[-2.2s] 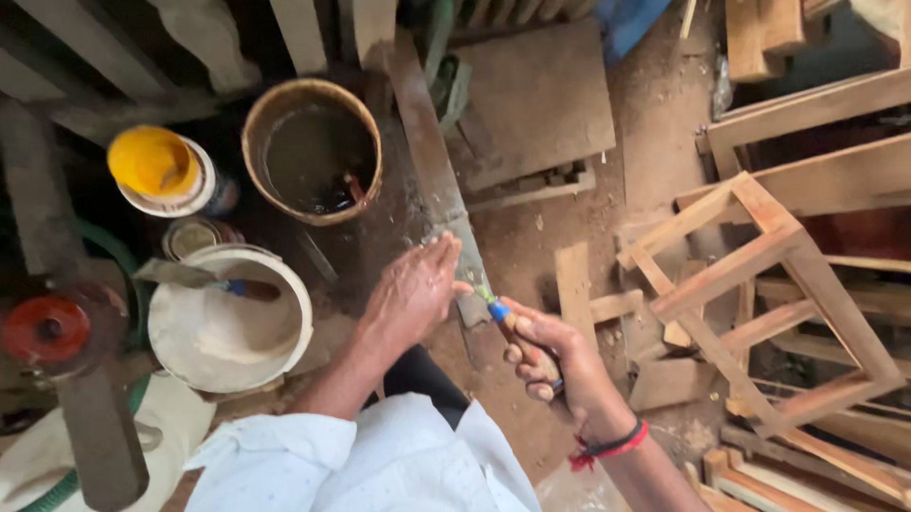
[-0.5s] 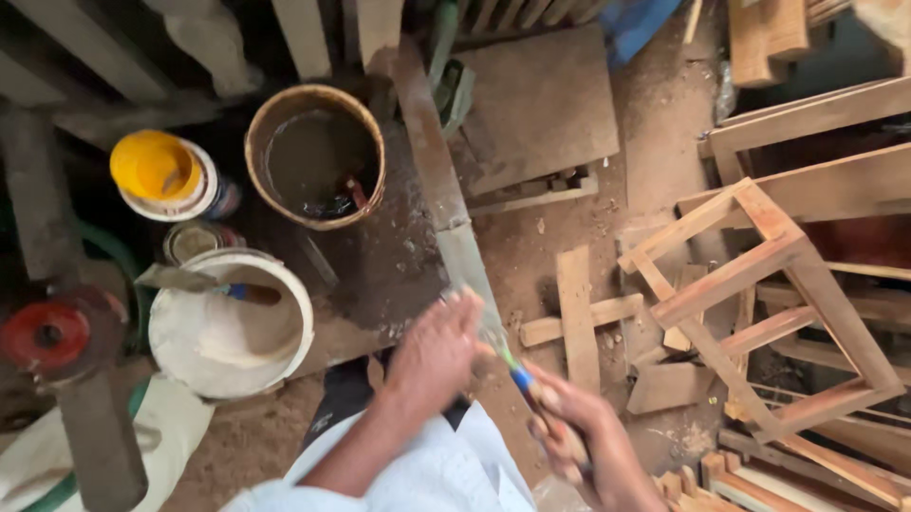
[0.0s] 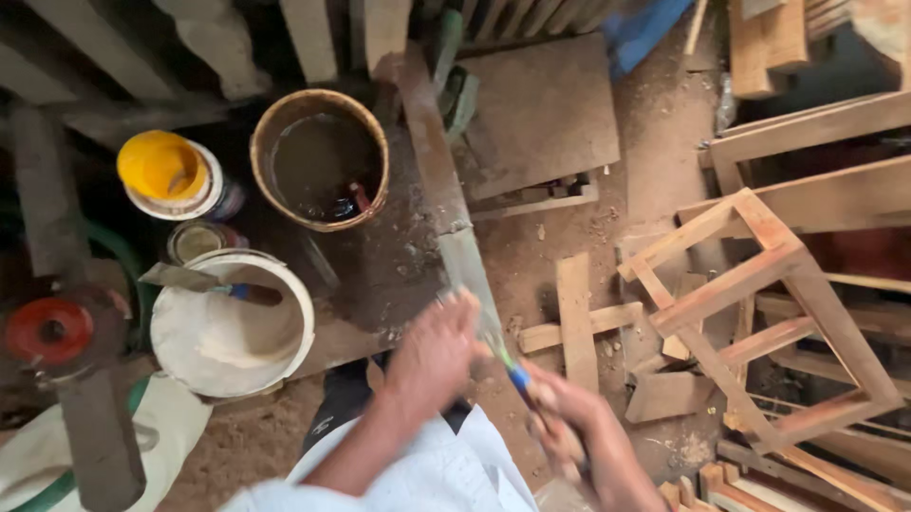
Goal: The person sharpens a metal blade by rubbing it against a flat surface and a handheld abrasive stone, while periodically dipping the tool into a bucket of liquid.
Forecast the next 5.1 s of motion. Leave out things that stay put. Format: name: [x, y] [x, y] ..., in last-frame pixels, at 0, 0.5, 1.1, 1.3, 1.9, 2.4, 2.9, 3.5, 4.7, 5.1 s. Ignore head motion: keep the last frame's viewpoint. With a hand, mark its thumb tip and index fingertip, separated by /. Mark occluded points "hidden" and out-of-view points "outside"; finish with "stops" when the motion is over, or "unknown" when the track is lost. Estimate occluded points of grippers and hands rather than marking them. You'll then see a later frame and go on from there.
wide chisel with wooden handle and blue collar: [518, 375] [520, 379] [512, 412] [483, 332] [492, 337] [495, 326] [497, 328] [514, 384] [540, 369] [547, 417]
left hand: [486, 346]/[469, 298] [487, 348]/[470, 299] [478, 383]/[464, 329] [451, 308]/[438, 265] [458, 313]/[444, 270] [465, 304]/[452, 257] [467, 302]/[454, 258] [479, 349]/[469, 305] [494, 328]/[508, 284] [515, 371]/[510, 316]
right hand: [543, 381]/[523, 385] [544, 380]/[520, 376] [534, 420]/[512, 401] [512, 346]/[484, 329] [520, 355]/[496, 335] [520, 338]/[495, 321] [526, 347]/[500, 328] [540, 401]/[510, 374] [569, 389]/[543, 376] [572, 425]/[549, 399]

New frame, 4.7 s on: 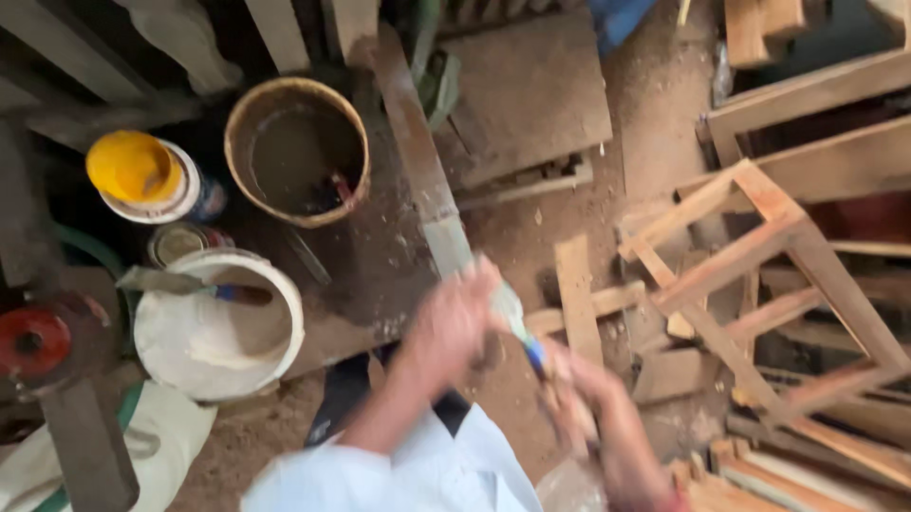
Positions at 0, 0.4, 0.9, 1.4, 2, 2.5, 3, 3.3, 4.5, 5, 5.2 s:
wide chisel with wooden handle and blue collar: [534, 351] [546, 397] [548, 393] [552, 397] [552, 371] [543, 369] [543, 358] [518, 328] [547, 389] [533, 391] [499, 316]
left hand: [484, 316]/[492, 270] [510, 356]/[498, 303] [509, 355]/[501, 301] [511, 357]/[502, 308] [504, 338]/[500, 296] [498, 339]/[490, 287] [488, 320]/[484, 279] [478, 305]/[467, 264] [509, 351]/[492, 301] [496, 358]/[480, 303] [467, 293]/[451, 247]
right hand: [563, 367]/[537, 358] [570, 402]/[546, 380] [573, 401]/[542, 379] [576, 400]/[551, 380] [573, 379]/[544, 372] [567, 375]/[539, 359] [564, 365]/[537, 356] [550, 341]/[525, 336] [569, 388]/[542, 374] [559, 395]/[529, 376] [530, 332]/[501, 319]

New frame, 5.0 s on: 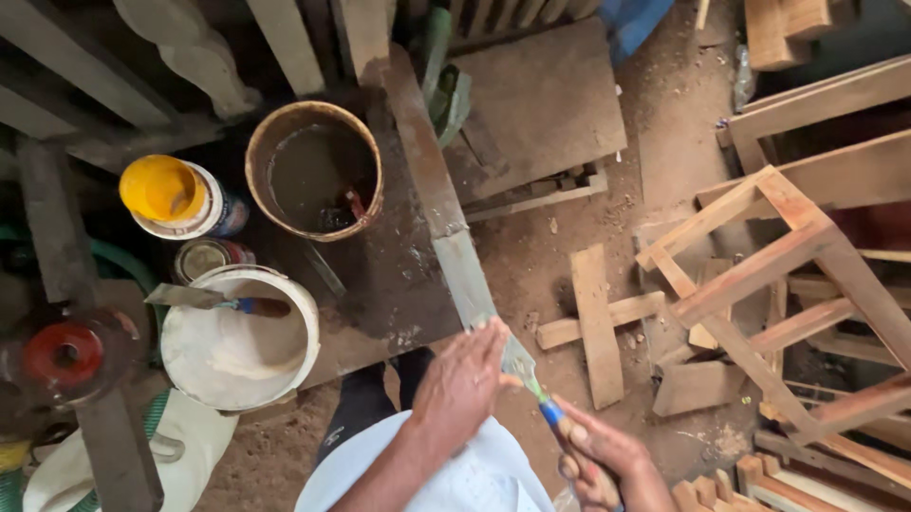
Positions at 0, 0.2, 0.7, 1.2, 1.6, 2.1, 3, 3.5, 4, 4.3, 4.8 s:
wide chisel with wooden handle and blue collar: [549, 411] [519, 333] [511, 331] [506, 331] [539, 407] [540, 414] [499, 365] [498, 352] [497, 331] [513, 338] [514, 295]
left hand: [514, 374]/[500, 319] [488, 308]/[474, 262] [479, 315]/[462, 275] [470, 315]/[456, 276] [508, 376]/[480, 323] [487, 374]/[474, 324] [462, 340]/[445, 297] [459, 329]/[443, 290] [469, 311]/[449, 264] [483, 331]/[465, 283] [416, 276]/[397, 224]
right hand: [576, 417]/[546, 395] [549, 351]/[521, 336] [540, 346]/[511, 330] [538, 351]/[513, 345] [556, 413]/[534, 392] [557, 418]/[534, 398] [524, 376]/[497, 360] [521, 363]/[496, 361] [524, 344]/[501, 329] [541, 355]/[511, 341] [536, 334]/[521, 294]

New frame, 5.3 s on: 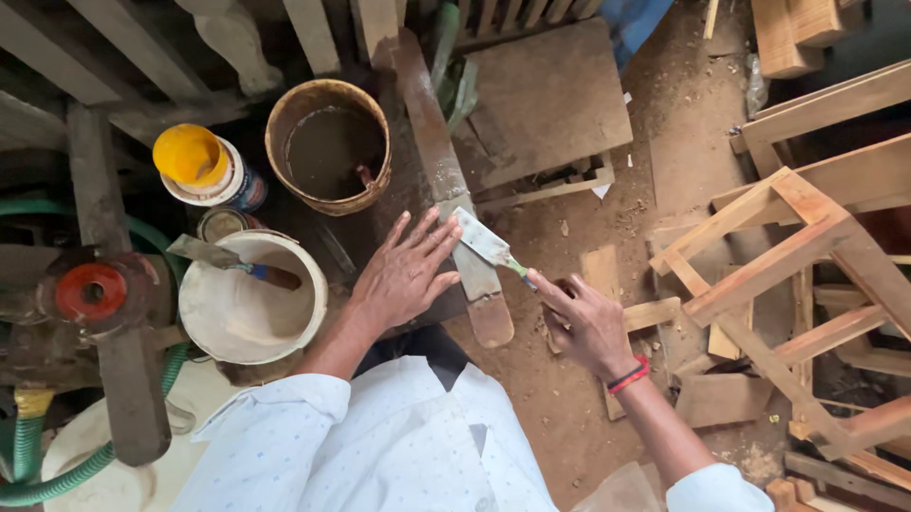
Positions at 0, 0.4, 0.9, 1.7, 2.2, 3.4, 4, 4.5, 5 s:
wide chisel with wooden handle and blue collar: [528, 277] [508, 267] [516, 299] [503, 262] [517, 326] [254, 238] stops
left hand: [457, 279]/[457, 228] [462, 276]/[464, 230] [470, 316]/[474, 270] [451, 266]/[463, 220] [438, 338]/[463, 288] [146, 165]/[62, 105] [149, 171]/[70, 114] [146, 166]/[66, 106] [151, 168]/[76, 112]
right hand: [550, 312]/[528, 269] [502, 267]/[484, 232] [521, 312]/[496, 279] [506, 264]/[489, 228] [515, 342]/[514, 298] [216, 180]/[202, 198] [203, 186]/[204, 199] [208, 185]/[197, 194] [209, 181]/[202, 199]

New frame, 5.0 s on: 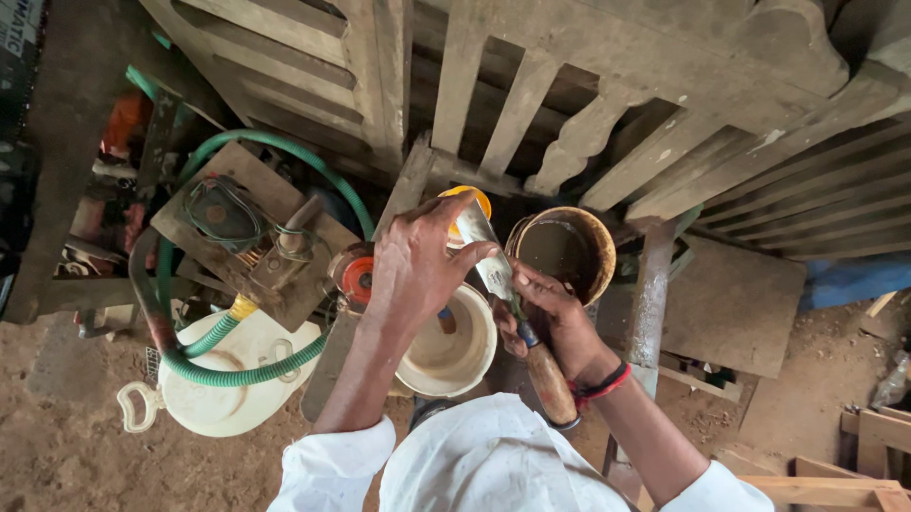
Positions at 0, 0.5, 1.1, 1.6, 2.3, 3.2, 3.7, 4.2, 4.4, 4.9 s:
wide chisel with wooden handle and blue collar: [527, 334] [528, 334] [563, 358] [594, 367] [615, 355] [595, 334] [602, 356] outside stops
left hand: [492, 248]/[471, 193] [490, 247]/[469, 188] [513, 249]/[507, 224] [550, 253]/[546, 228] [540, 239]/[535, 246] [533, 249]/[527, 250] [604, 318]/[602, 285] [659, 464]/[672, 429] [656, 484]/[668, 443] [664, 501]/[667, 444]
right hand: [521, 274]/[498, 277] [523, 277]/[496, 274] [556, 306]/[528, 302] [591, 316]/[553, 306] [643, 311]/[610, 310] [603, 304]/[575, 299] [585, 355]/[602, 313] [682, 495]/[662, 493] [686, 502]/[668, 494] [686, 511]/[679, 502]

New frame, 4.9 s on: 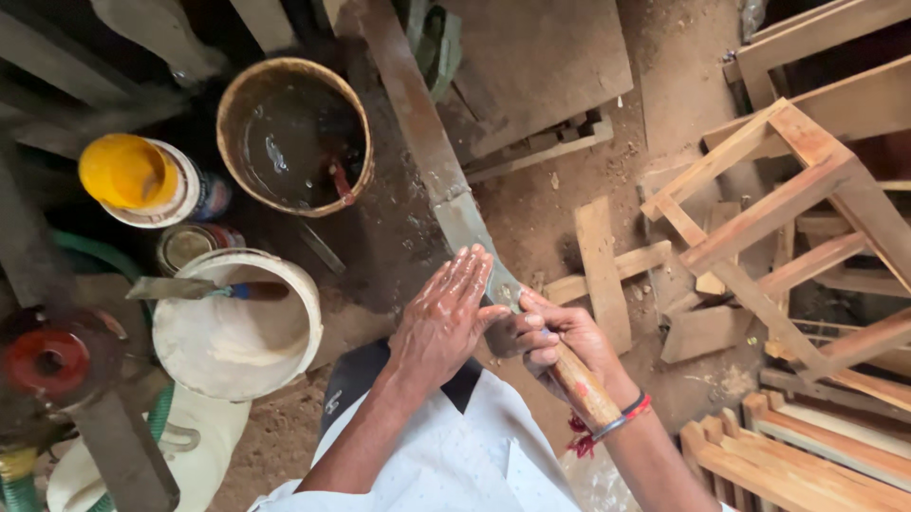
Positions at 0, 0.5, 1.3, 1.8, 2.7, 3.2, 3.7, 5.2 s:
wide chisel with wooden handle and blue collar: [541, 333] [517, 316] [496, 289] [503, 283] [519, 302] [533, 320] [536, 322] [522, 269]
left hand: [504, 314]/[484, 260] [480, 293]/[459, 245] [455, 273]/[434, 233] [451, 263]/[433, 222] [471, 285]/[446, 243] [475, 294]/[455, 249] [486, 300]/[460, 256] [476, 252]/[449, 212]
right hand: [534, 304]/[527, 300] [502, 281]/[468, 289] [486, 257]/[477, 271] [483, 253]/[457, 261] [505, 273]/[482, 291] [516, 290]/[496, 294] [516, 292]/[491, 289] [511, 240]/[500, 246]

